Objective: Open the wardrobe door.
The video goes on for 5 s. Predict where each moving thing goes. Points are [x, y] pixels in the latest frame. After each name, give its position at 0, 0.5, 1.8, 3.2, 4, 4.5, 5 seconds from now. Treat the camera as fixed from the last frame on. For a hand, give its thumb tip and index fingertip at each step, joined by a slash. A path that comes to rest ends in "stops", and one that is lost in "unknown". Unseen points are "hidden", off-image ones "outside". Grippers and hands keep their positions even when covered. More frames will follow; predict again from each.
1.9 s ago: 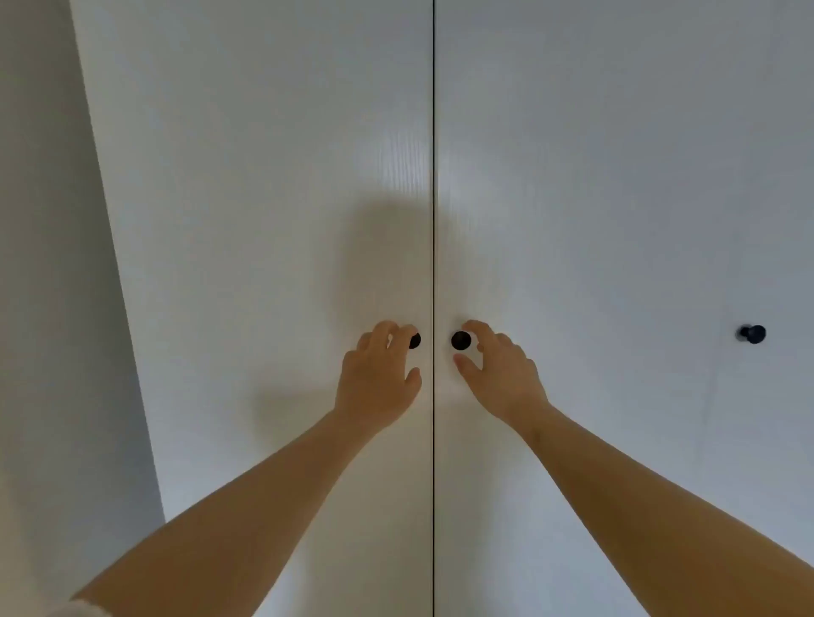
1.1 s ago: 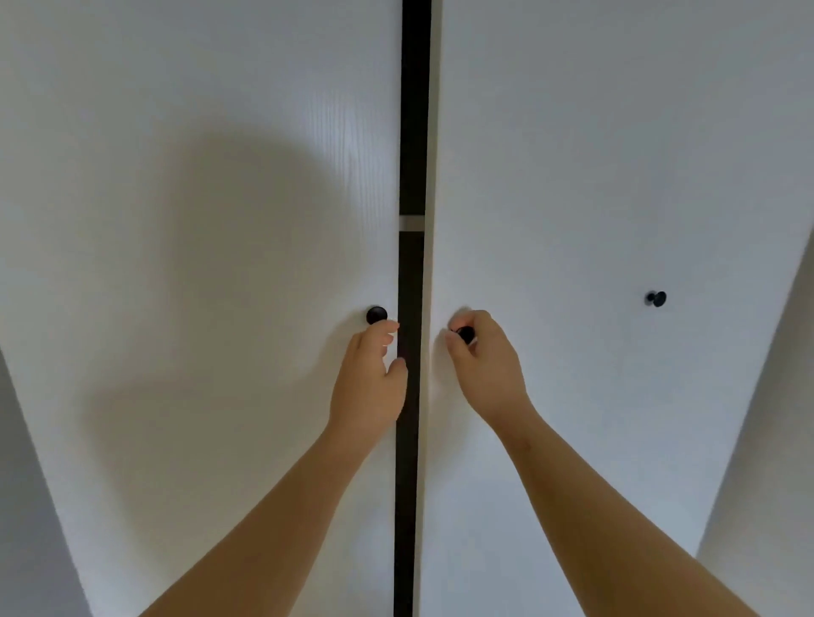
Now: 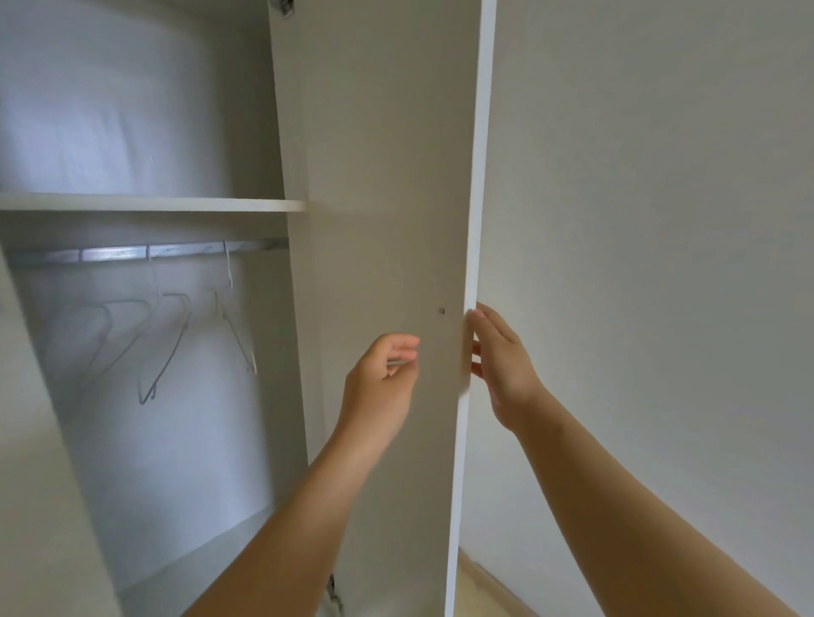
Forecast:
white wardrobe door with right-side hinges: [388, 312] [405, 306] stops
white wardrobe door with left-side hinges: [38, 483] [38, 483] outside hidden hidden hidden hidden
left hand: [410, 359]/[423, 341] [332, 379]/[342, 362] outside unknown
right hand: [468, 314]/[442, 319] [406, 354]/[400, 333] [61, 367]/[27, 362] unknown

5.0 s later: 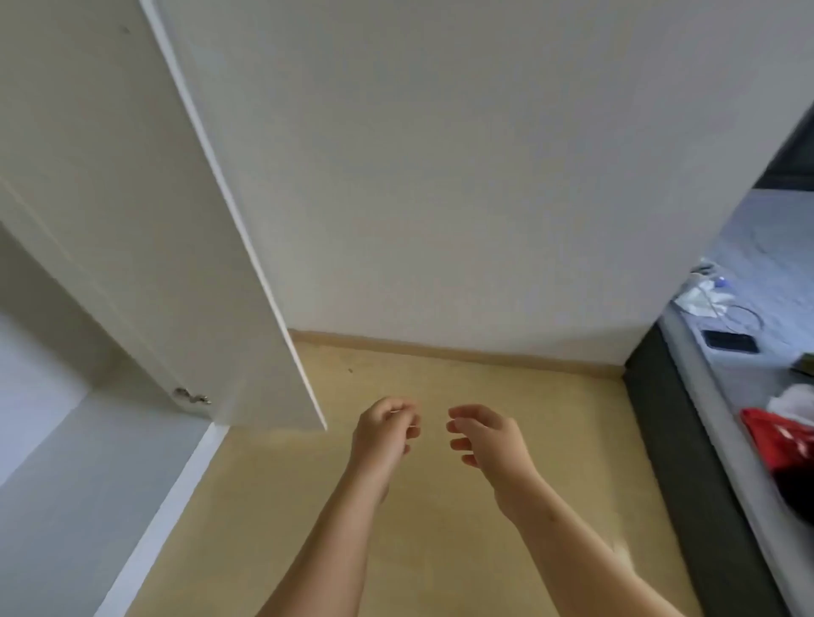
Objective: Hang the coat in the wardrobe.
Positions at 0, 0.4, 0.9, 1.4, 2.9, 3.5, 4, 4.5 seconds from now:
tan and black coat: [796, 490] [796, 490] [796, 490] [796, 490] outside outside outside outside
left hand: [408, 406]/[420, 407] [637, 457]/[657, 462] outside outside outside outside outside outside
right hand: [458, 422]/[444, 415] [705, 499]/[694, 481] outside outside outside outside outside outside

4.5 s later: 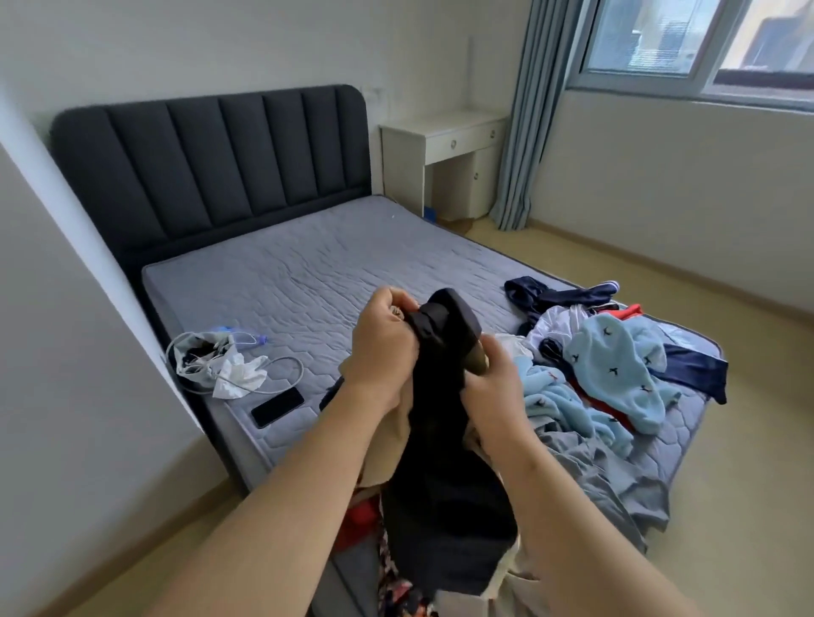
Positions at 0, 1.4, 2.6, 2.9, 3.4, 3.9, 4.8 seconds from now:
tan and black coat: [432, 445] [428, 532] [410, 444] [414, 453] [360, 483] [376, 496] [358, 530]
left hand: [410, 317]/[418, 312] [441, 463]/[434, 487] [419, 339]/[409, 294] [380, 407]/[374, 406] [385, 373]/[386, 368] [318, 440]/[290, 407] [251, 460]/[266, 444]
right hand: [443, 365]/[453, 356] [499, 471]/[506, 474] [455, 365]/[448, 358] [460, 356]/[452, 365] [398, 406]/[386, 383] [420, 376]/[408, 363] [406, 436]/[400, 432]

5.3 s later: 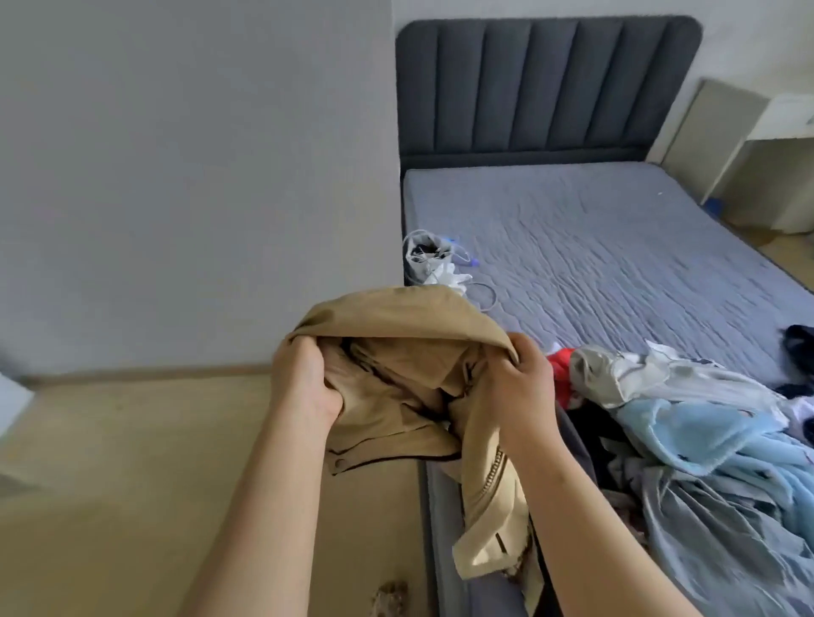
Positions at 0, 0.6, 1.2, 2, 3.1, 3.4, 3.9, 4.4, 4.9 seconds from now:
tan and black coat: [426, 407] outside outside outside hidden hidden hidden hidden hidden
left hand: [318, 333]/[323, 318] outside outside outside unknown
right hand: [493, 350]/[482, 353] [30, 400]/[4, 420] outside outside unknown

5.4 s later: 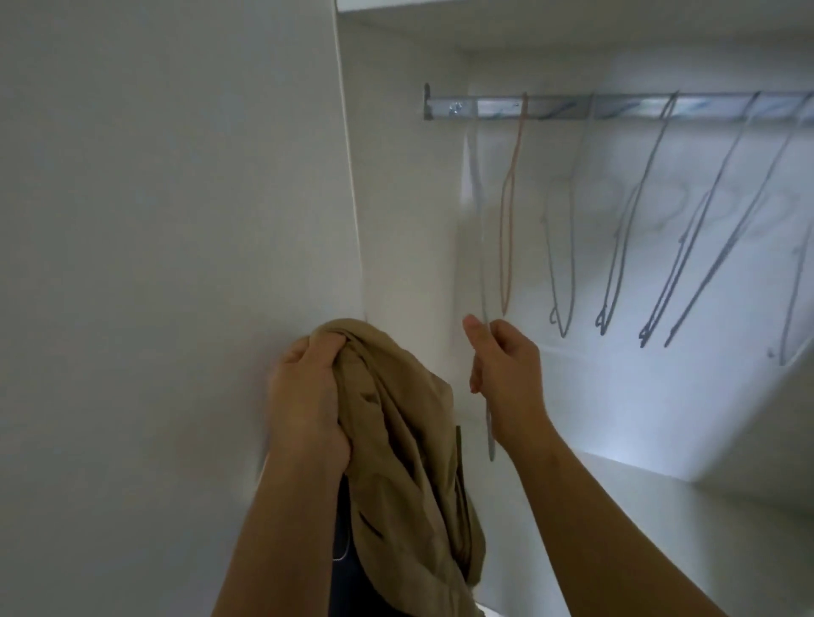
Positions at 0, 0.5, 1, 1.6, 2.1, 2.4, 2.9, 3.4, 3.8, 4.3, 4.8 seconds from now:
tan and black coat: [392, 477] [378, 616] outside outside outside outside outside outside [443, 571] [457, 556] [537, 604]
white wire hanger: [485, 299] [625, 533] [808, 579] outside outside [698, 607] [709, 475] [687, 359] [591, 319] [519, 308] [523, 393]
left hand: [332, 328]/[343, 335] [361, 389]/[370, 408] [457, 425]/[446, 461] [504, 393]/[488, 426] [700, 551]/[714, 537] [602, 545]/[593, 471] [599, 384]/[609, 349] [571, 310]/[619, 288] [483, 282]/[505, 250] [425, 262]/[446, 250] [430, 311]/[415, 335]
right hand: [466, 317]/[480, 353] [599, 463]/[637, 533] outside [747, 600]/outside [706, 560]/outside [730, 519]/outside outside [688, 507]/[671, 451] [528, 433]/[524, 360] [598, 487]/[570, 470] [771, 432]/[807, 483]

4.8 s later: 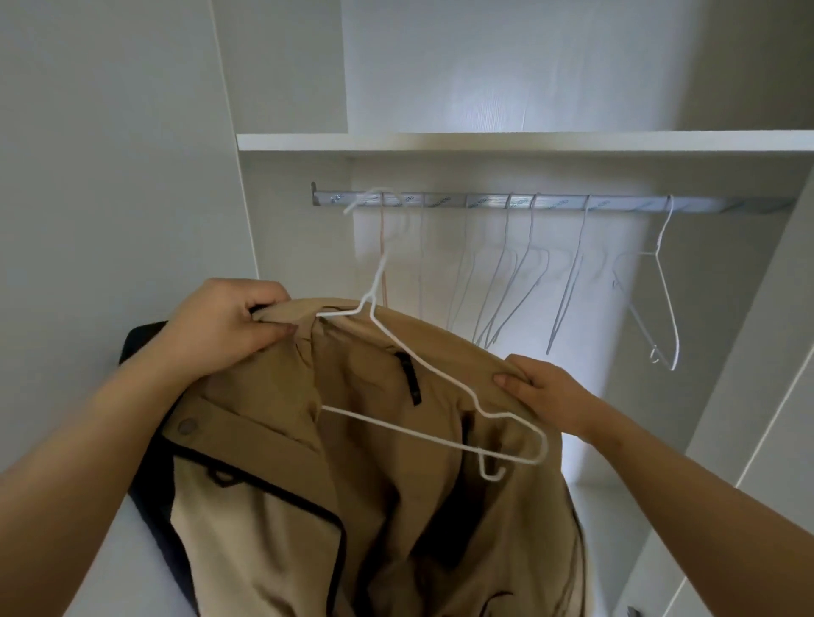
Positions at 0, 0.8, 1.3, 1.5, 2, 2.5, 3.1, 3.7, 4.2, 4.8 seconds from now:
tan and black coat: [369, 477] [427, 488] [418, 517] [420, 532] [439, 543] [448, 569] [442, 551] [411, 539] [332, 405] [334, 310]
white wire hanger: [359, 363] [438, 389] [439, 441] [433, 458] [443, 478] [464, 476] [456, 445] [404, 440] [336, 316] [341, 220]
left hand: [295, 315]/[287, 329] [374, 368]/[381, 372] [372, 411]/[379, 408] [365, 431]/[372, 427] [443, 604]/[455, 571] [433, 445]/[405, 454] [424, 417]/[406, 419] [359, 422]/[364, 420] [271, 345]/[287, 335] [308, 255]/[309, 245]
right hand: [492, 369]/[503, 389] [419, 399]/[434, 420] [471, 416]/[469, 438] [461, 413]/[465, 440] [468, 422]/[474, 447] [511, 415]/[498, 415] [500, 427]/[507, 461] [439, 464]/[423, 496] [338, 364]/[336, 360] [342, 253]/[333, 249]

